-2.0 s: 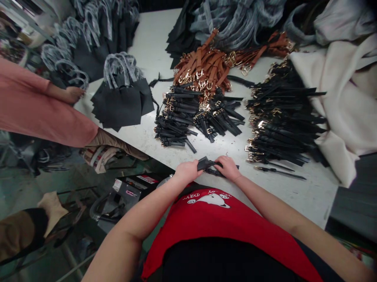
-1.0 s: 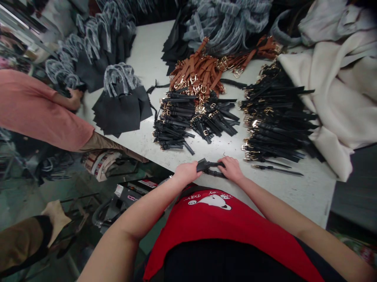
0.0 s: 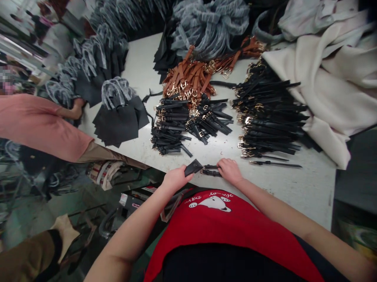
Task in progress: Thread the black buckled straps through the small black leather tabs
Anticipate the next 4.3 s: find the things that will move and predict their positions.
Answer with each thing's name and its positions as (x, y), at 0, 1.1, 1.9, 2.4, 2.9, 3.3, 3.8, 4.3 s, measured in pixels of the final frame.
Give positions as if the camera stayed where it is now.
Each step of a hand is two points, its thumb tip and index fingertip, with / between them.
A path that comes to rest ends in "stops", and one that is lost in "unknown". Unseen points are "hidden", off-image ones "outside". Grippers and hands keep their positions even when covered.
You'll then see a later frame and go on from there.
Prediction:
small black leather tab: (193, 168) (194, 174) (195, 175) (196, 174) (196, 174) (196, 173) (205, 169) (214, 165)
left hand: (192, 175)/(185, 172) (194, 183)/(187, 179) (194, 183)/(188, 180) (195, 183)/(188, 179) (196, 182)/(189, 179) (196, 181)/(189, 177) (206, 175)/(200, 169) (210, 172)/(205, 167)

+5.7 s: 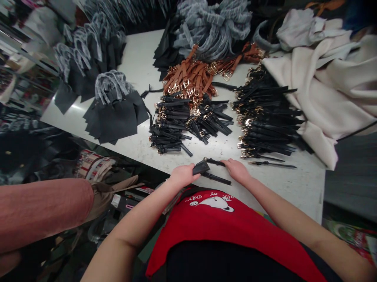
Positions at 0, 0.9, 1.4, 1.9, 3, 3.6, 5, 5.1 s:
small black leather tab: (200, 168) (214, 155) (209, 160) (214, 162) (202, 164) (206, 164) (216, 164) (213, 164)
left hand: (201, 175)/(193, 170) (214, 159)/(206, 154) (209, 165)/(202, 159) (213, 169)/(207, 163) (201, 170)/(194, 165) (206, 169)/(199, 164) (213, 171)/(207, 165) (213, 171)/(205, 165)
right hand: (227, 165)/(221, 161) (223, 162)/(221, 159) (220, 164)/(220, 162) (221, 166)/(221, 164) stops

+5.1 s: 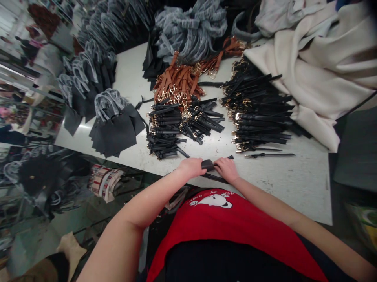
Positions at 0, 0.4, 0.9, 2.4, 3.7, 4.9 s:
small black leather tab: (207, 164) (199, 165) (195, 171) (182, 181) (183, 180) (186, 184)
black buckled strap: (217, 163) (216, 164) (214, 164) (214, 165) (234, 152) hidden
black buckled strap: (214, 178) (214, 178) (214, 178) (214, 178) (233, 155) hidden
left hand: (207, 171)/(200, 166) (199, 171)/(192, 167) (195, 178)/(189, 173) (181, 192)/(179, 186) (181, 190)/(179, 181) (186, 196)/(184, 185)
right hand: (216, 166)/(216, 164) (216, 166)/(217, 164) (216, 168)/(215, 163) (222, 168)/(220, 165) (242, 158)/(241, 155) unknown

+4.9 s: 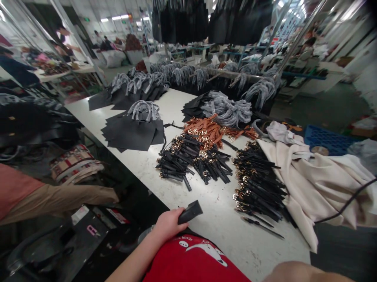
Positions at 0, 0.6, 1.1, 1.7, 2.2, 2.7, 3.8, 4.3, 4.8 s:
small black leather tab: (190, 212) (180, 203) (183, 196) (182, 198) (183, 203) (185, 212) (211, 199) (212, 199) (205, 198)
black buckled strap: hidden hidden hidden (200, 168) (209, 203) (210, 204) (216, 204) (215, 203) (213, 203)
left hand: (187, 225)/(186, 213) (176, 215)/(177, 204) (177, 206)/(178, 198) (176, 209)/(176, 201) (179, 214)/(177, 205) (181, 223)/(179, 212) (209, 204)/(203, 197) (211, 205)/(205, 198) (206, 202)/(199, 195)

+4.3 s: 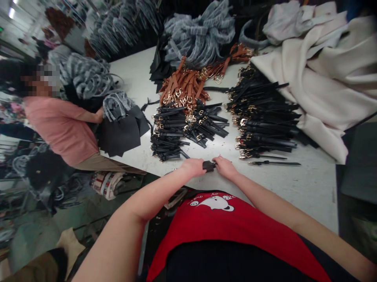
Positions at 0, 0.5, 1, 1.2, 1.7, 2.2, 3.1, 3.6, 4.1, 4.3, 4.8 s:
small black leather tab: (208, 165) (201, 167) (201, 165) (197, 166) (190, 181) (193, 181) (204, 166) (195, 182) (198, 184) (199, 184) (206, 177)
black buckled strap: (217, 164) (215, 165) (215, 165) (214, 166) (210, 168) (209, 168) (217, 166) (215, 173) (216, 173) stops
left hand: (207, 172)/(202, 166) (202, 171)/(195, 166) (201, 171)/(195, 168) (197, 172)/(191, 169) (190, 190)/(186, 186) (194, 190)/(188, 186) (206, 171)/(198, 167) (196, 190)/(190, 186) (199, 193)/(192, 189) (200, 193)/(193, 188) (209, 185)/(202, 179)
right hand: (218, 165)/(213, 161) (218, 165)/(213, 162) (218, 166)/(213, 164) (217, 167)/(213, 164) (213, 170)/(211, 168) (212, 170)/(211, 168) (219, 168)/(216, 165) (221, 177)/(219, 173) (215, 176)/(214, 172) (216, 176)/(214, 172) (220, 174)/(216, 172)

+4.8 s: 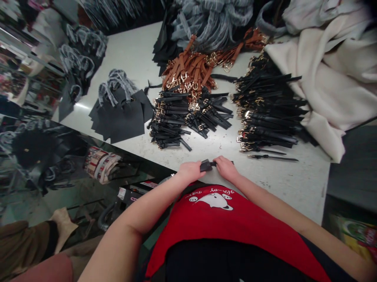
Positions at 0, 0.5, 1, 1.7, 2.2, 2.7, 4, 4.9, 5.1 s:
small black leather tab: (206, 165) (211, 165) (201, 166) (204, 167) (194, 166) (201, 166) (188, 163) (204, 158) (212, 155)
black buckled strap: hidden hidden hidden hidden hidden hidden (211, 153) (216, 154) (219, 153)
left hand: (207, 173)/(201, 167) (212, 173)/(206, 168) (200, 174)/(193, 169) (203, 176)/(197, 170) (197, 174)/(191, 169) (202, 173)/(197, 167) (188, 170)/(184, 167) (206, 161)/(200, 157) (210, 162)/(204, 158)
right hand: (219, 164)/(214, 162) (219, 165)/(215, 161) (218, 166)/(215, 162) (218, 165)/(215, 162) (218, 166)/(215, 162) (218, 165)/(215, 162) (217, 154)/(216, 153) stops

